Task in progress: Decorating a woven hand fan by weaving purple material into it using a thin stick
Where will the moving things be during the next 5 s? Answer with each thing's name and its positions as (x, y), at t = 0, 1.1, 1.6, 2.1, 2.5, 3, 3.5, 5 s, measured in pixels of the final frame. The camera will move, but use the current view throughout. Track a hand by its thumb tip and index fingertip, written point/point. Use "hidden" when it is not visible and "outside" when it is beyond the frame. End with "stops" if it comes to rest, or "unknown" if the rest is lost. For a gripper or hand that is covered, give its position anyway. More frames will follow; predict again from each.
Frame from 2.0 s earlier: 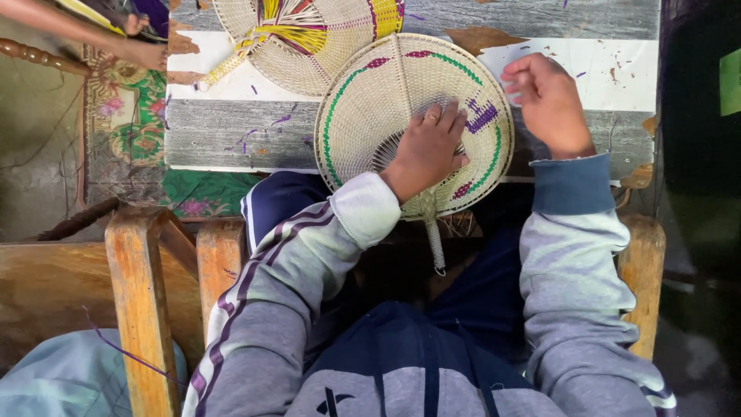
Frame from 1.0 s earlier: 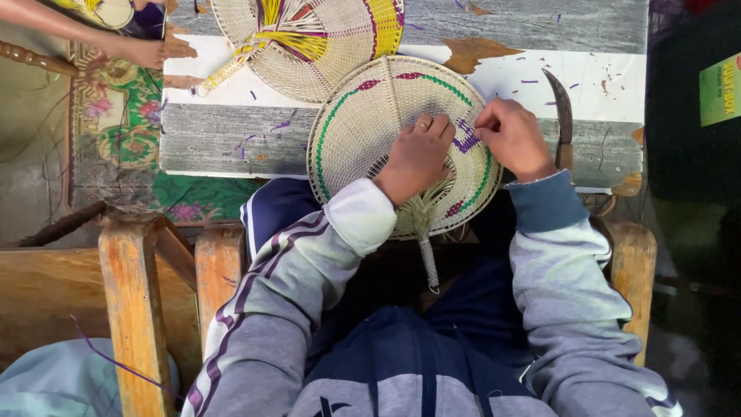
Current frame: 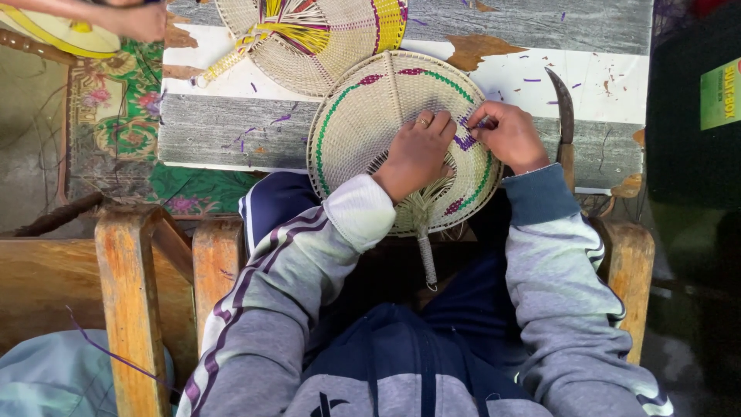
left hand: (449, 174)/(449, 129) (449, 173)/(448, 127) (450, 172)/(449, 126) (450, 171)/(450, 126) (450, 171)/(450, 125) (450, 171)/(450, 124) (449, 170)/(450, 126) (463, 133)/(464, 125)
right hand: (473, 134)/(468, 123) (466, 128)/(466, 123) (472, 126)/(472, 123) (474, 123)/(471, 121) (478, 119)/(474, 118) (478, 117)/(475, 116) (458, 126)/(473, 111) (474, 116)/(473, 117)

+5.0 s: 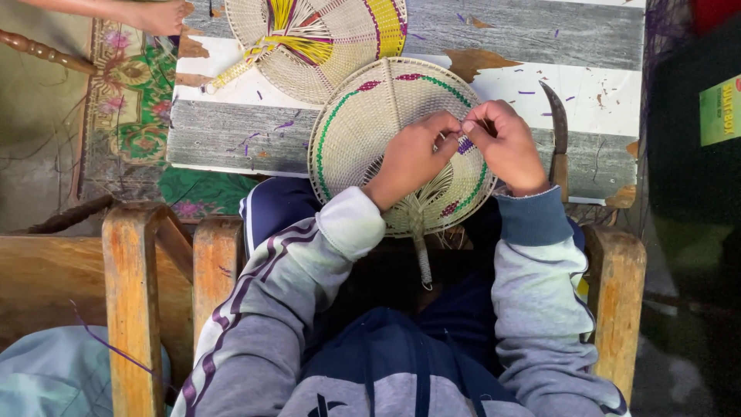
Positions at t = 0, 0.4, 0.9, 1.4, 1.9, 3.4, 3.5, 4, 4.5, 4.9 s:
left hand: (457, 139)/(457, 132) (453, 145)/(462, 139) (463, 153)/(468, 149) (467, 165)/(472, 161) (471, 187)/(481, 191) (495, 247)/(501, 220) (493, 234)/(498, 210) (464, 200)/(468, 150) stops
right hand: (468, 124)/(467, 125) (492, 103)/(490, 106) (491, 100)/(489, 104) (490, 99)/(489, 105) (490, 100)/(488, 104) (520, 74)/(509, 87) (517, 85)/(514, 93) (471, 115)/(466, 117) (469, 125)/(465, 127) (468, 129)/(464, 130)

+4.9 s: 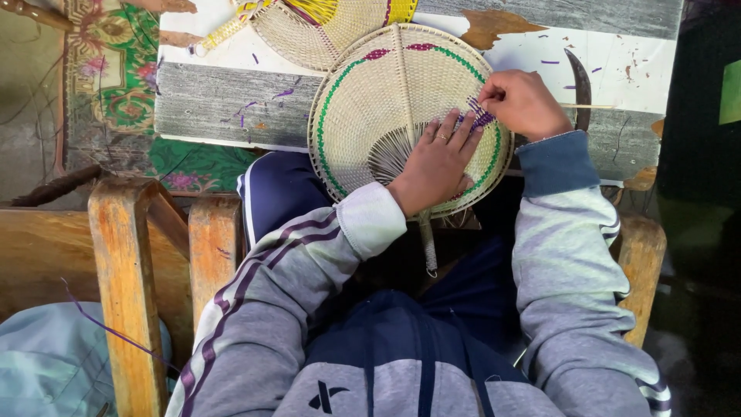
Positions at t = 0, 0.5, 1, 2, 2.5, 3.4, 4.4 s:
thin pale wooden stick: (556, 105) (556, 106) (552, 97) (559, 98) (554, 100) (539, 122) (548, 110)
right hand: (483, 103)/(478, 104) (482, 102)/(478, 104) (477, 98)/(481, 104) (481, 100)/(485, 105) (479, 95)/(482, 99) (465, 99)/(474, 102) (484, 106)/(476, 101)

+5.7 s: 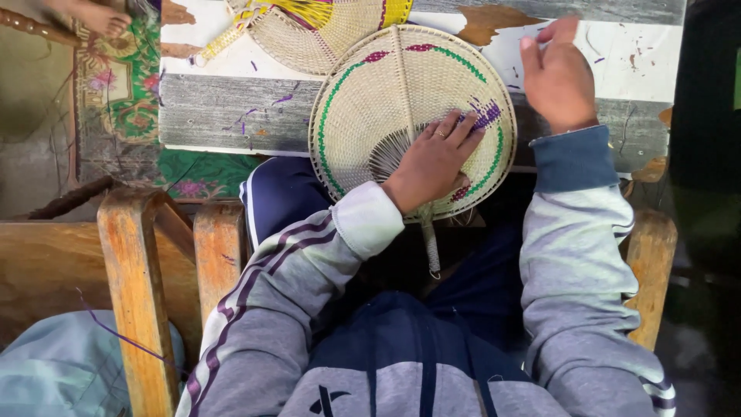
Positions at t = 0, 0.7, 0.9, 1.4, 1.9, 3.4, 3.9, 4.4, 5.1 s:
thin pale wooden stick: hidden (562, 80) (558, 86) (558, 90) (555, 99) hidden (546, 108) (545, 105) (540, 101)
right hand: (526, 41)/(543, 41) (482, 90)/(481, 98) (480, 97)/(479, 99) (478, 97)/(482, 99) (478, 99)/(481, 100) (483, 100)/(483, 102) (477, 104)/(483, 107) (472, 104)/(486, 105) (468, 102)/(486, 93)

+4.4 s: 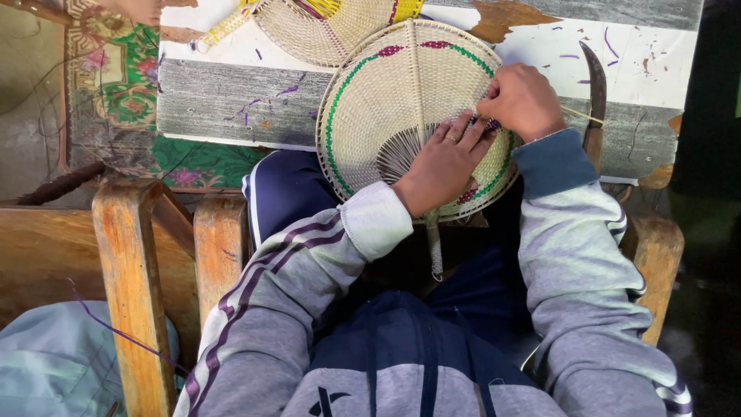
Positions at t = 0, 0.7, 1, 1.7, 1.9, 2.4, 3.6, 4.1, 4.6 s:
left hand: (477, 184)/(492, 131) (477, 185)/(495, 130) (476, 185)/(495, 129) (477, 185)/(494, 130) (477, 185)/(495, 129) (477, 183)/(495, 130) (483, 101)/(487, 101) (498, 99)/(499, 100) (501, 191)/(505, 141)
right hand: (482, 103)/(497, 104) (478, 101)/(496, 92) (477, 101)/(493, 88) (479, 100)/(496, 96) (483, 98)/(497, 96) (478, 96)/(496, 90) (522, 100)/(532, 96) (525, 101)/(528, 94) (536, 71)/(540, 74)

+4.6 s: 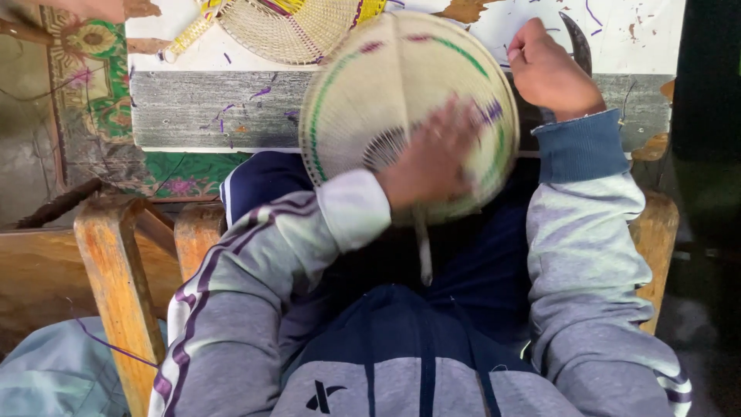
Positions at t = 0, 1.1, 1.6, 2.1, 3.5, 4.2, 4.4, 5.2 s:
round woven fan with green and purple pattern: (409, 118) (412, 132) stops
thin pale wooden stick: hidden hidden (570, 103) (552, 87) stops
left hand: (483, 182)/(484, 129) (461, 138)/(461, 85) (470, 167)/(456, 98) (468, 170)/(466, 102) (468, 170)/(476, 108) stops
right hand: (511, 53)/(516, 55) (491, 69)/(494, 63) (490, 112)/(484, 108) (488, 113)/(480, 115) stops

